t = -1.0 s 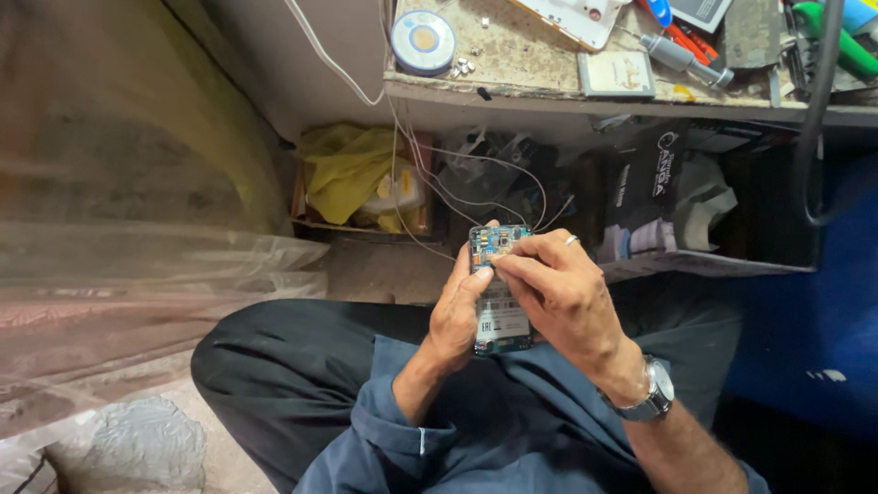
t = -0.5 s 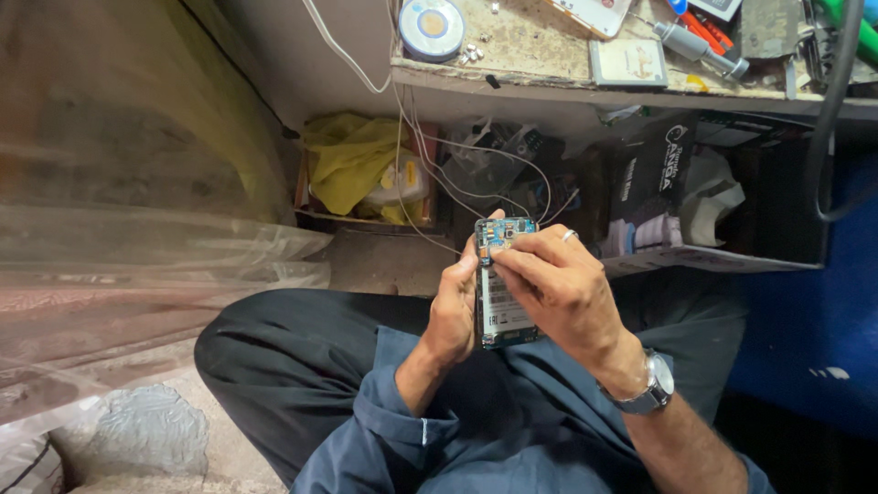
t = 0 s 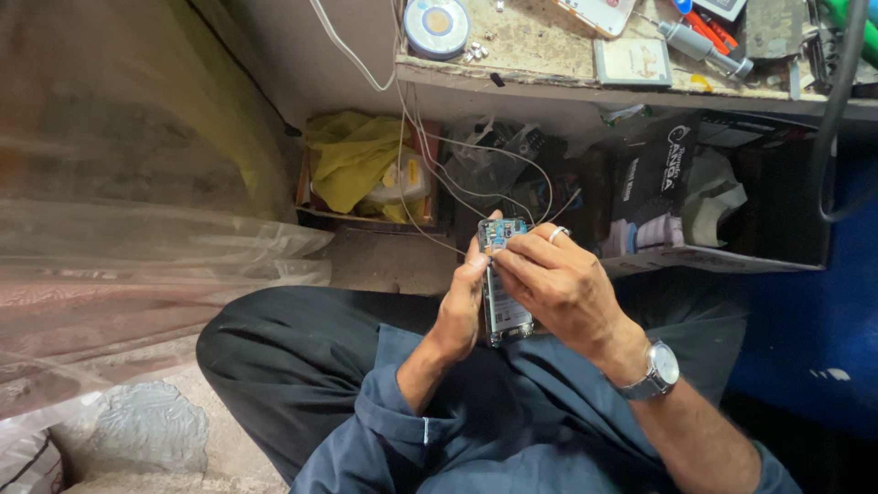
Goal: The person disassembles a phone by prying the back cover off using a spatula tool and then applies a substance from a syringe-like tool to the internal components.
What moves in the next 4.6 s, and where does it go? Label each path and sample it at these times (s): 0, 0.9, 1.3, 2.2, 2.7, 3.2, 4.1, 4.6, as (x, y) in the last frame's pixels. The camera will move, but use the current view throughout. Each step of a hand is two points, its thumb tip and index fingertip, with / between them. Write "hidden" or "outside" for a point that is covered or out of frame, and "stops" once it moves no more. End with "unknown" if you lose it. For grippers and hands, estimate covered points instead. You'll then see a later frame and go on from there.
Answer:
left hand: (476, 255)/(499, 217) (485, 256)/(496, 218) (473, 251)/(494, 213) (472, 262)/(474, 204) (468, 260)/(479, 206) (480, 268)/(479, 208) (487, 264)/(502, 233) (486, 261)/(501, 232)
right hand: (498, 272)/(495, 251) (504, 275)/(499, 257) (506, 262)/(506, 245) (485, 272)/(488, 266) (488, 273)/(497, 263) (492, 261)/(500, 253) (836, 64)/(839, 55) (777, 82)/(793, 85)

